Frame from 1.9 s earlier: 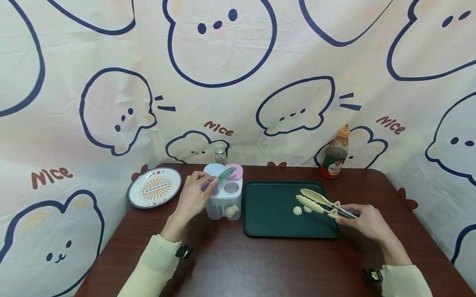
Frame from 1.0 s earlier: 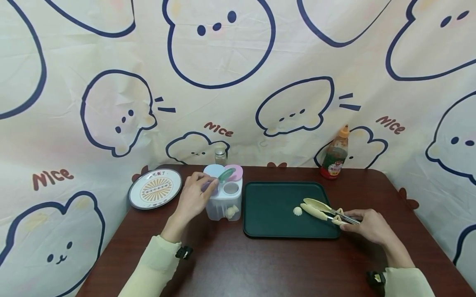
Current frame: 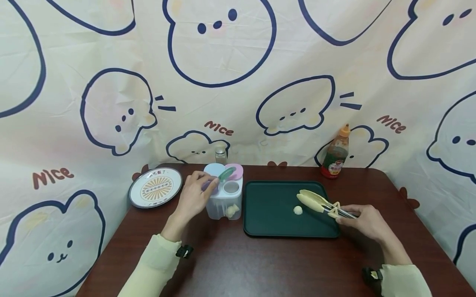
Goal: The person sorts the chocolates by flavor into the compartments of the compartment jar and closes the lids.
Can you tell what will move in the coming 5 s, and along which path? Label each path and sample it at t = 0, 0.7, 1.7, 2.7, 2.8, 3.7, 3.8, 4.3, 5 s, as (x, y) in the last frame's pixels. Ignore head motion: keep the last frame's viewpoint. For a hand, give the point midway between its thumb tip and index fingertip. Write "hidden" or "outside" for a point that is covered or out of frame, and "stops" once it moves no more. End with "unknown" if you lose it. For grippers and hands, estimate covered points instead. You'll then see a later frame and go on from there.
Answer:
cream and steel tongs: (332, 210) (315, 200) (283, 194) (265, 193) (265, 193) (291, 192) (296, 192) (312, 196) (326, 210)
right hand: (333, 214) (316, 205) (283, 199) (265, 197) (265, 197) (291, 197) (296, 197) (313, 200) (325, 213)

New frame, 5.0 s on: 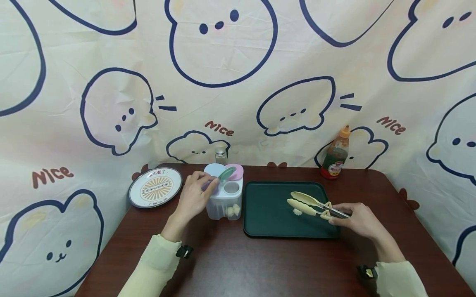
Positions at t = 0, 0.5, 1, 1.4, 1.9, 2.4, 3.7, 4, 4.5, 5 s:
cream and steel tongs: (326, 210) (327, 215) (326, 216) (326, 215) (321, 210) (309, 202) (275, 194) (268, 193) (265, 194) (275, 193)
right hand: (325, 214) (326, 220) (325, 221) (324, 220) (320, 214) (309, 207) (276, 197) (268, 198) (264, 198) (274, 197)

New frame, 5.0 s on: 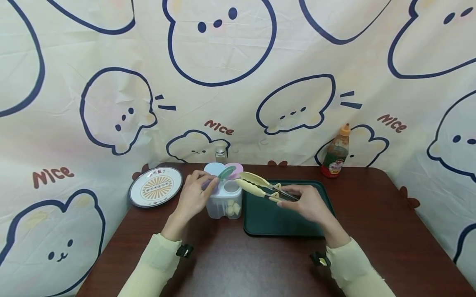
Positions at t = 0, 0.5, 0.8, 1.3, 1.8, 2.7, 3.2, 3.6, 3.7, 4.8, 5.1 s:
cream and steel tongs: (274, 192) (296, 187) (309, 186) (325, 188) (344, 193) (359, 198) (358, 202) (357, 206) stops
right hand: (274, 196) (296, 191) (308, 190) (325, 192) (343, 196) (360, 202) (358, 206) (357, 211) (356, 212) (353, 200) (341, 197)

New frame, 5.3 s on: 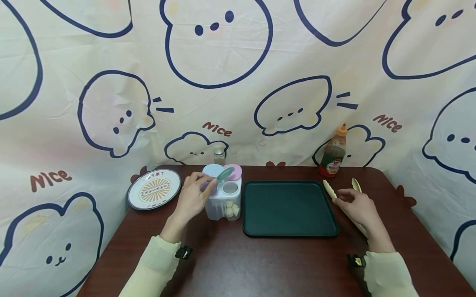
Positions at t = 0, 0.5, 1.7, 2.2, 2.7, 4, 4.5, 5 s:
green flip lid of the compartment jar: (225, 174) (225, 174) (225, 174) (225, 174) (225, 174) (228, 184) stops
right hand: (330, 194) (312, 189) (266, 180) (249, 177) (238, 174) (233, 178) (230, 186) (231, 186)

